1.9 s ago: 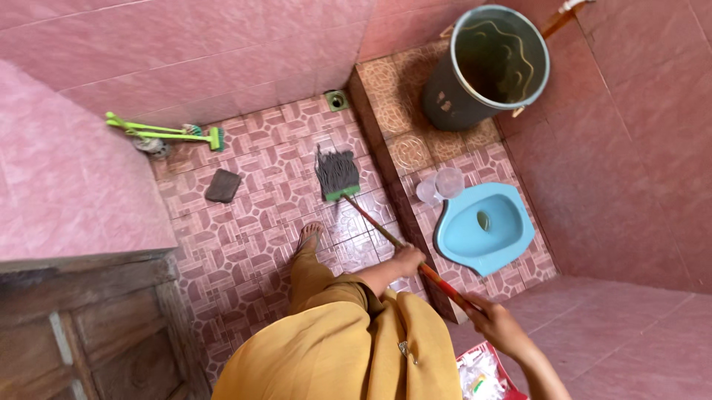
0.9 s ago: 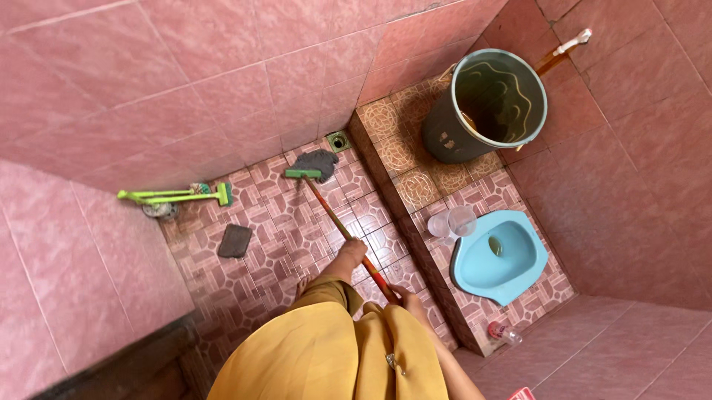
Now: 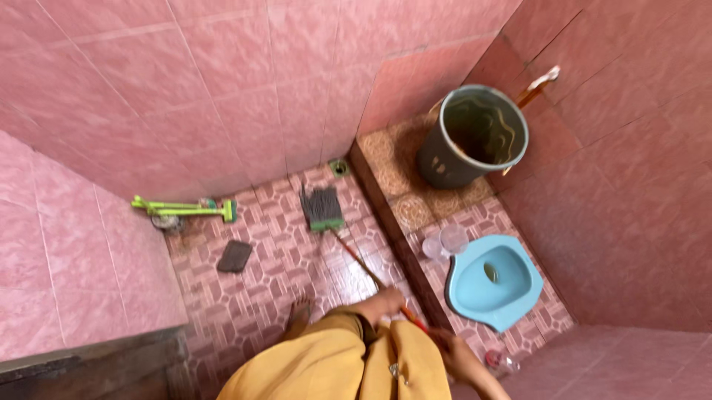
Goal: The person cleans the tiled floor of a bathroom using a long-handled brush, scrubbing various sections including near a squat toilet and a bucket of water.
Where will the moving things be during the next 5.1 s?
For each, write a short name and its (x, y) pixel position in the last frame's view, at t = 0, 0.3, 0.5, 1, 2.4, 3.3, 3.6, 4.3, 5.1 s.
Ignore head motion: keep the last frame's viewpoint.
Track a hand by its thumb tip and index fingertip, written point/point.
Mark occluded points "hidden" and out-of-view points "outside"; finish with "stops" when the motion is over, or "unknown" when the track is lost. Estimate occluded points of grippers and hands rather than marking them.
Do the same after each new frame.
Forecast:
long-handled mop with red handle and grey-green head: (363, 264) (378, 299) (374, 307) (337, 268) (358, 275) (274, 213) (281, 199) (356, 266) (303, 243)
left hand: (402, 306)/(402, 306) (428, 351)/(428, 351) (422, 362)/(420, 360) (369, 316)/(369, 311) (398, 298)/(401, 293) (304, 226)/(305, 224) (317, 209)/(314, 212) (398, 285)/(394, 280) (322, 258)/(326, 258)
right hand: (430, 345)/(427, 332) (470, 389)/(462, 366) outside/(450, 374) (406, 339)/(394, 340) (448, 329)/(436, 324) (327, 235)/(323, 231) (303, 195)/(301, 192) (432, 289)/(430, 276) (369, 287)/(370, 277)

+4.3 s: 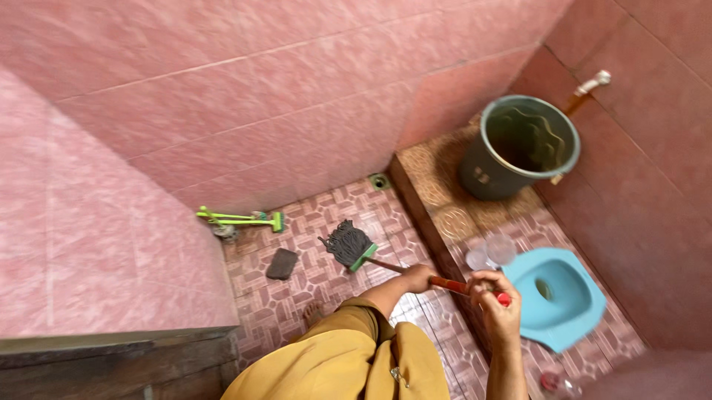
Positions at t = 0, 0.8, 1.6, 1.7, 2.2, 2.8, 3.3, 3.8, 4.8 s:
long-handled mop with red handle and grey-green head: (400, 270) (350, 249) (362, 248) (375, 253) (432, 294) (393, 268) (330, 226) (362, 244) (357, 243)
left hand: (443, 292)/(438, 288) (367, 265)/(371, 266) (392, 271)/(388, 266) (404, 278)/(402, 274) (468, 327)/(464, 319) (415, 284)/(414, 281) (348, 235)/(349, 234) (389, 254)/(390, 253) (381, 259)/(380, 258)
right hand: (479, 290)/(476, 277) (415, 290)/(415, 280) (437, 274)/(439, 263) (451, 282)/(452, 270) (542, 331)/(546, 326) (486, 292)/(489, 283) (383, 213)/(382, 204) (436, 237)/(434, 229) (425, 245)/(429, 238)

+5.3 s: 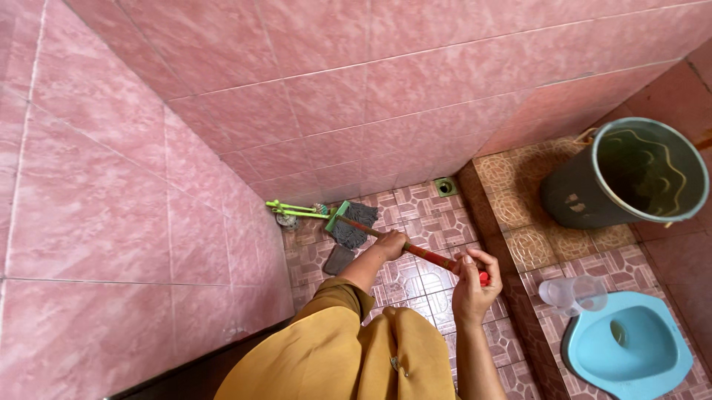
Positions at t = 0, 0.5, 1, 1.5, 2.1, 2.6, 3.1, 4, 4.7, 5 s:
long-handled mop with red handle and grey-green head: (386, 238) (375, 234) (359, 236) (359, 235) (392, 260) (495, 316) (515, 329) (359, 267) (469, 311) (540, 356)
left hand: (404, 251)/(407, 250) (406, 249)/(404, 249) (391, 240)/(389, 238) (387, 233)/(386, 239) (420, 270)/(419, 266) (519, 324)/(520, 322) (528, 338)/(531, 335) (379, 277)/(380, 273) (490, 319)/(489, 319) (553, 369)/(553, 365)
right hand: (467, 260)/(471, 252) (442, 243)/(444, 234) (417, 236)/(421, 227) (417, 232)/(421, 222) (451, 280)/(448, 272) (594, 363)/(593, 351) outside/(681, 396) (443, 294)/(442, 286) (586, 368)/(590, 352) outside

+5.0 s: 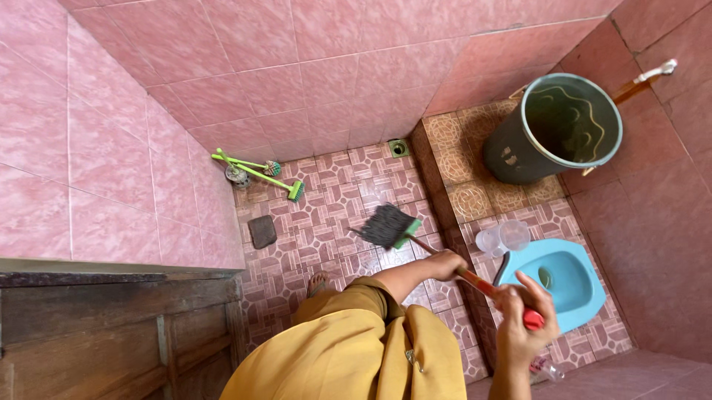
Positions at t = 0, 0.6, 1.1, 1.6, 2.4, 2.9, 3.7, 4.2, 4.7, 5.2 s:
long-handled mop with red handle and grey-green head: (439, 257) (424, 222) (372, 156) (379, 160) (475, 271) (443, 221) (410, 144) (435, 222) (471, 296) (440, 223)
left hand: (461, 279)/(461, 276) (435, 246)/(435, 244) (385, 183)/(383, 180) (404, 180)/(403, 183) (494, 311)/(494, 308) (449, 254)/(450, 250) (411, 178)/(413, 179) (438, 260)/(438, 258) (468, 341)/(467, 339) (438, 257)/(439, 259)
right hand: (515, 291)/(521, 275) (488, 251)/(498, 241) (432, 170)/(439, 162) (430, 168)/(432, 158) (542, 303)/(555, 290) (499, 232)/(513, 226) (459, 182)/(468, 174) (495, 275)/(507, 266) (553, 349)/(570, 343) (499, 258)/(511, 252)

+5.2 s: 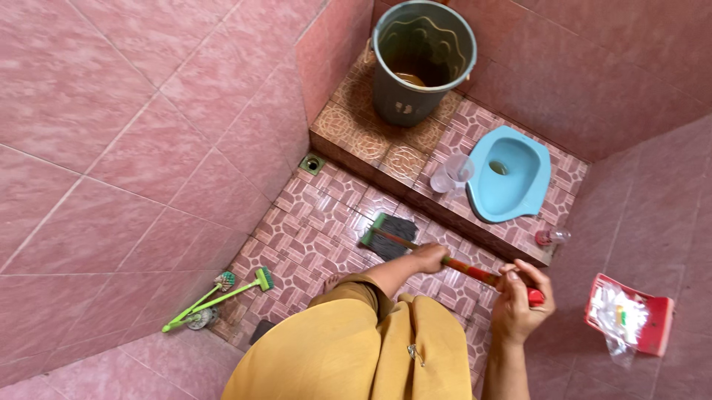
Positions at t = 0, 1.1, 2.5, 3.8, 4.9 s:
long-handled mop with red handle and grey-green head: (428, 253) (410, 259) (420, 241) (464, 313) (447, 254)
left hand: (442, 267)/(444, 267) (430, 275)/(427, 271) (429, 267)/(430, 264) (466, 341)/(471, 337) (447, 287)/(449, 283)
right hand: (514, 275)/(520, 264) (499, 301)/(503, 290) (505, 286)/(513, 279) (546, 392)/(562, 388) (517, 321)/(532, 317)

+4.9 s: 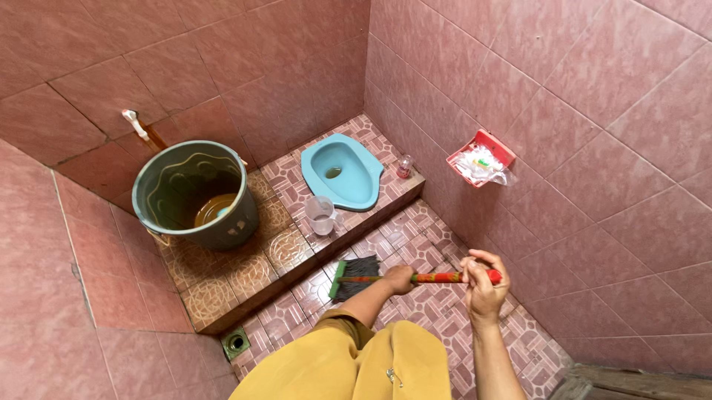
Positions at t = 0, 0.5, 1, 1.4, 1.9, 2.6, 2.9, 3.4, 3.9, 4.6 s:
long-handled mop with red handle and grey-green head: (395, 278) (355, 278) (406, 323) (483, 399) outside (389, 313) (389, 320) outside outside (400, 306)
left hand: (421, 286)/(418, 281) (379, 290)/(376, 284) (429, 343)/(429, 338) outside outside (402, 329)/(399, 322) (404, 336)/(402, 328) outside outside (407, 329)/(408, 324)
right hand: (474, 264)/(475, 252) (419, 265)/(416, 253) (476, 360)/(475, 347) outside outside (450, 347)/(452, 337) (461, 358)/(462, 347) outside outside (453, 377)/(461, 368)

